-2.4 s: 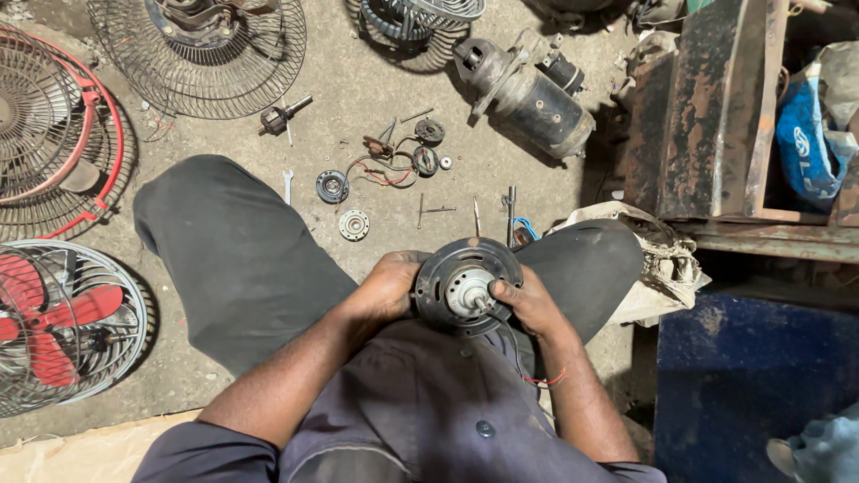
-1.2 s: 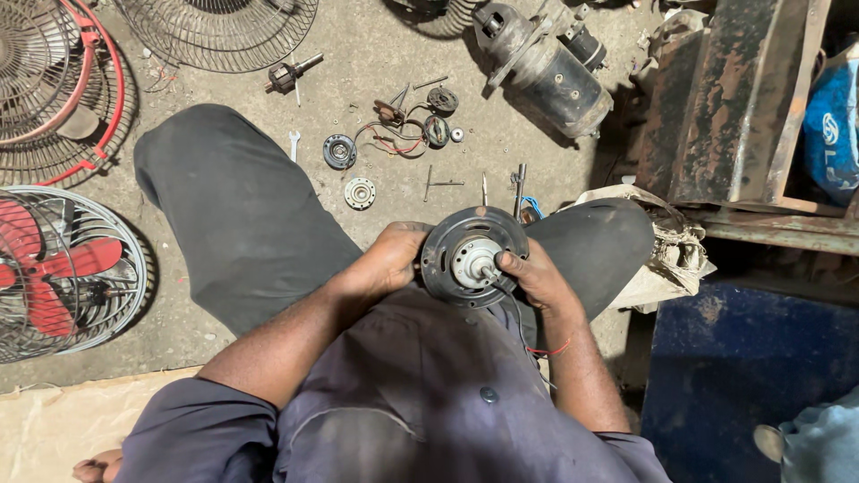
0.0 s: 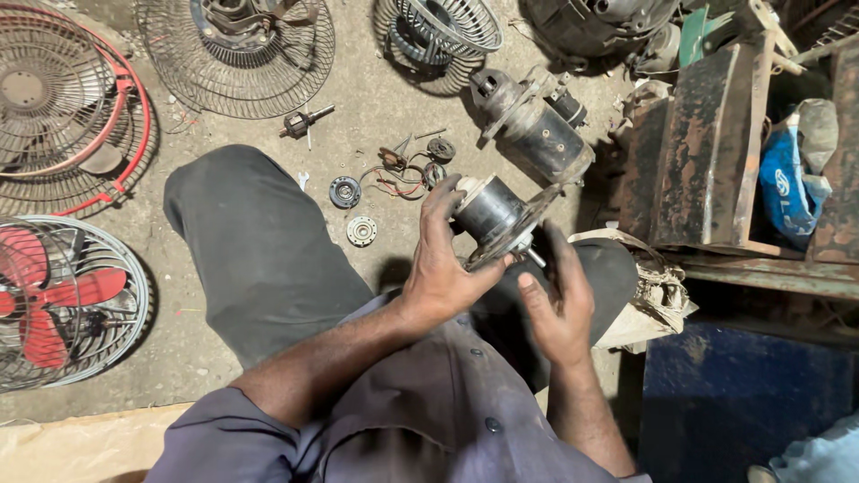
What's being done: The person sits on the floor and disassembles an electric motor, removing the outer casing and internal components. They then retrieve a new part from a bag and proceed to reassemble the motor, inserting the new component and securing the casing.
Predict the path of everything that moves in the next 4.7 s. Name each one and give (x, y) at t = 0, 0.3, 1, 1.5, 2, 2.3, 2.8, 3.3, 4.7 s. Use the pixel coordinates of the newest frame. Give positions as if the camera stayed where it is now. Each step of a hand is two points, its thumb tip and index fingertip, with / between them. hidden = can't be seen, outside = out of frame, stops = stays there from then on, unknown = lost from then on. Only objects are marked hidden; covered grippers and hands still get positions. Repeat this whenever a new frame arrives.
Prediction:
black electric motor with round flange and wires: (499, 220) (491, 230) (455, 284) (463, 292) (459, 298) (452, 290) (451, 290) (446, 293) (436, 279)
left hand: (506, 258)/(457, 189) (502, 286)/(455, 203) (417, 299)/(414, 266) (428, 309)/(436, 268) (434, 317)/(438, 261) (432, 309)/(428, 260) (441, 299)/(438, 265) (429, 282)/(428, 261) (450, 330)/(391, 222)
right hand: (520, 272)/(553, 224) (484, 288)/(531, 212) (462, 348)/(501, 247) (476, 333)/(489, 225) (472, 331)/(483, 237) (465, 331)/(495, 257) (463, 327)/(481, 263) (456, 332)/(473, 267) (451, 311)/(466, 250)

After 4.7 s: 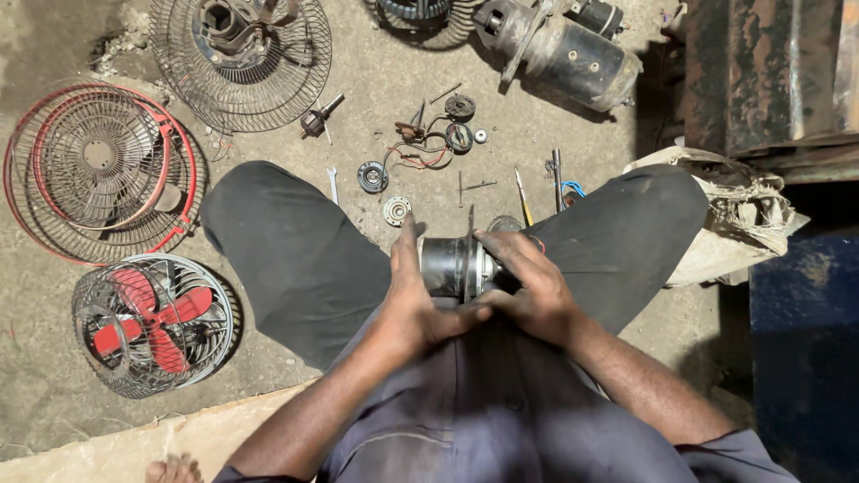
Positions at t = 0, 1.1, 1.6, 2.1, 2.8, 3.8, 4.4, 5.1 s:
black electric motor with round flange and wires: (458, 267) (396, 172) (400, 174) (419, 182) (434, 181) (430, 185) (434, 177) (431, 175)
left hand: (484, 316)/(402, 218) (354, 186)/(376, 152) (375, 185)/(371, 145) (415, 198)/(386, 138) (437, 201)/(397, 131) (428, 206)/(397, 129) (446, 204)/(398, 124) (441, 197)/(392, 125)
right hand: (479, 297)/(479, 232) (542, 148)/(544, 145) (521, 72)/(528, 69) (441, 185)/(441, 170) (448, 188)/(453, 177) (445, 192)/(454, 161) (452, 160)/(461, 139) (443, 181)/(454, 168)

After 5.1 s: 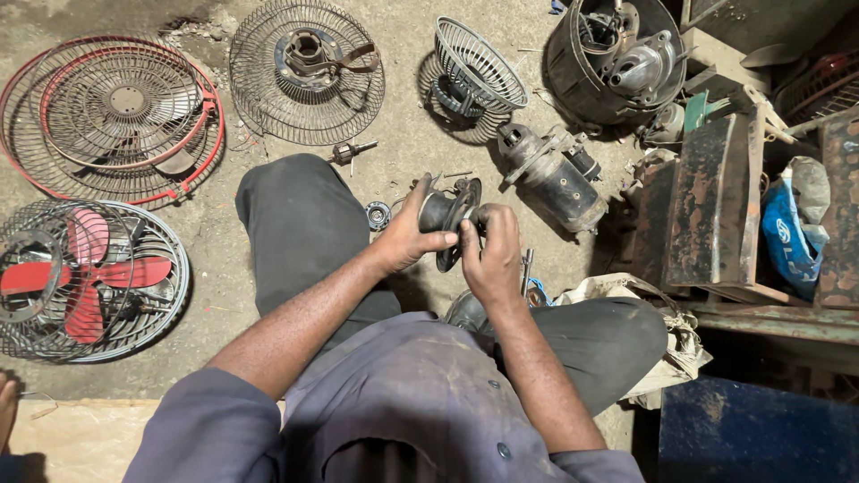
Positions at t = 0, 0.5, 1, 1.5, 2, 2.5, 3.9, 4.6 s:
black electric motor with round flange and wires: (451, 219) (448, 216) (448, 217) (466, 250) (464, 254) (455, 254) (439, 212) (499, 234)
left hand: (452, 240)/(425, 175) (452, 240)/(421, 173) (450, 241)/(421, 172) (432, 225)/(460, 221) (460, 257)/(468, 232) (451, 257)/(453, 236) (444, 235)/(407, 189) (497, 208)/(503, 222)
right hand: (465, 224)/(479, 216) (466, 223)/(479, 219) (465, 226)/(480, 216) (555, 256)/(518, 219) (494, 249)/(484, 222) (490, 243)/(474, 226) (460, 236)/(460, 229) (513, 279)/(535, 238)

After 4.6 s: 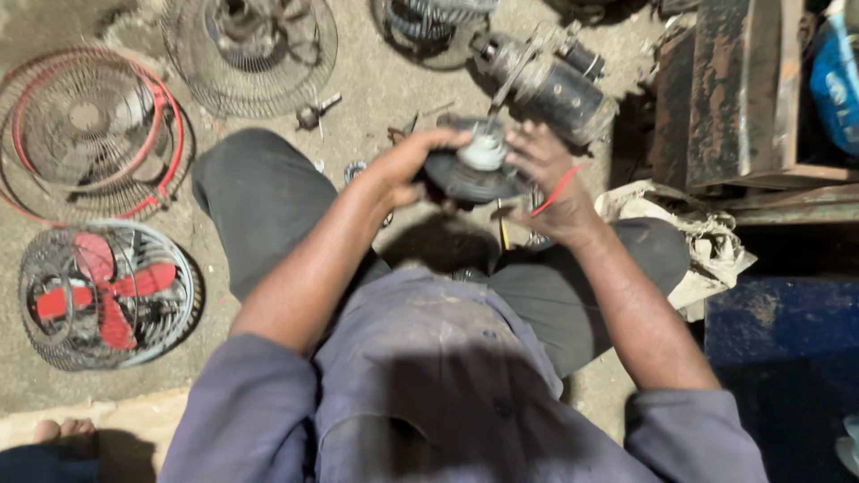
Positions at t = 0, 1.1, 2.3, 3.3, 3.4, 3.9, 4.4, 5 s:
black electric motor with round flange and wires: (474, 164) (627, 95) (574, 90) (499, 81) (477, 118) (466, 252) (452, 271) (446, 264)
left hand: (463, 135)/(479, 149) (453, 165)/(450, 167) (580, 107)/(579, 85) (468, 64)/(443, 54) (439, 73)/(470, 68) (443, 213)/(463, 209) (430, 220)/(443, 234) (429, 237)/(434, 245)
right hand: (502, 210)/(510, 159) (641, 107)/(618, 90) (602, 97)/(572, 99) (516, 150)/(539, 118) (508, 186)/(528, 151) (485, 239)/(473, 216) (468, 254)/(456, 234) (458, 245)/(447, 238)

